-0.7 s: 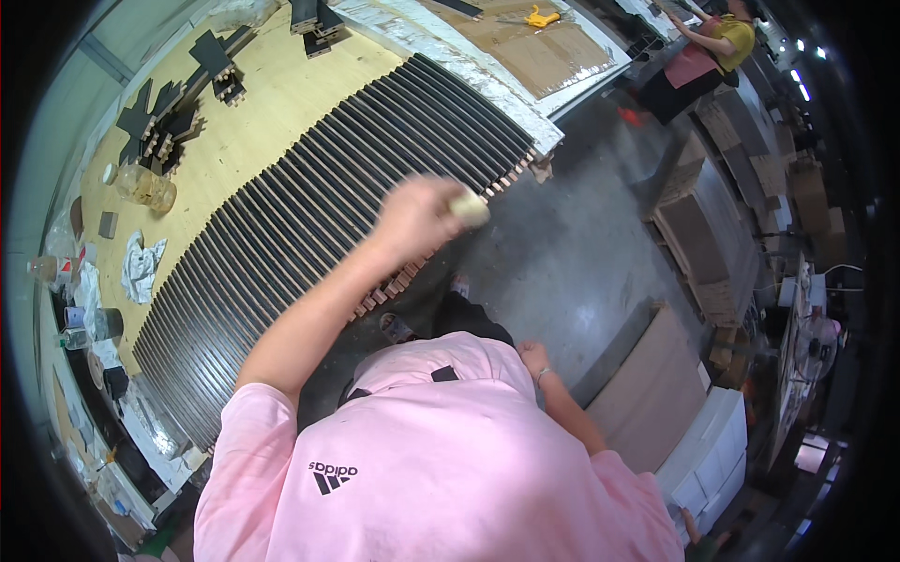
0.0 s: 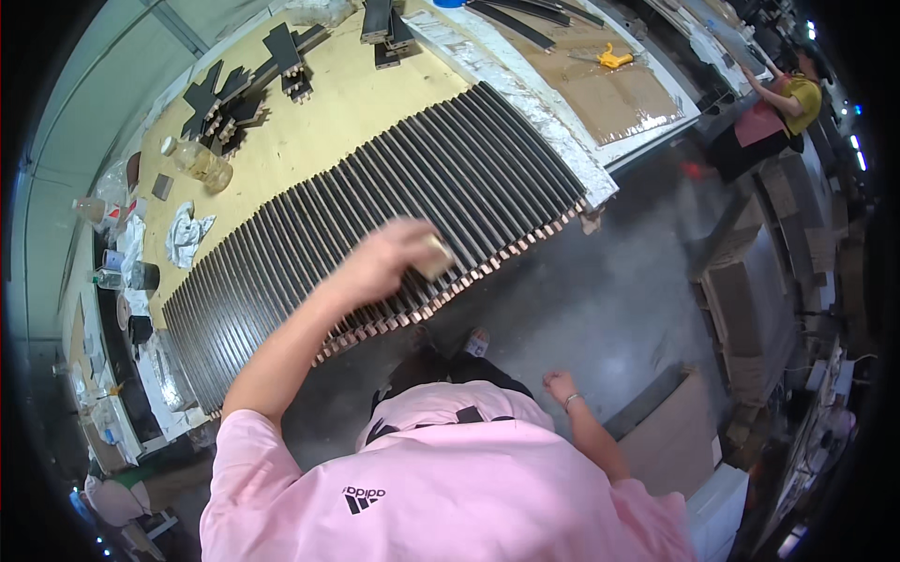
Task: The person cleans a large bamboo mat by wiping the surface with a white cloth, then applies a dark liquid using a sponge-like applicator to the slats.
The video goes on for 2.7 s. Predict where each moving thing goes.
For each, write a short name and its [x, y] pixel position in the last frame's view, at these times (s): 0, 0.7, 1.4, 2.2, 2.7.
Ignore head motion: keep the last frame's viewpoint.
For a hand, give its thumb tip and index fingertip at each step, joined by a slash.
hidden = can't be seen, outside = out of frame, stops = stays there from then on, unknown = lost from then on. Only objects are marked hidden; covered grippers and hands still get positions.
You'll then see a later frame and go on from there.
pale yellow sponge applicator: [433, 257] [348, 129] [364, 126] [380, 198] [313, 162]
left hand: [391, 248]/[426, 237] [332, 138]/[358, 122] [349, 130]/[374, 116] [348, 181]/[374, 175] [301, 166]/[321, 156]
right hand: [542, 380]/[541, 383] [523, 396]/[521, 397] [524, 392]/[523, 392] stops

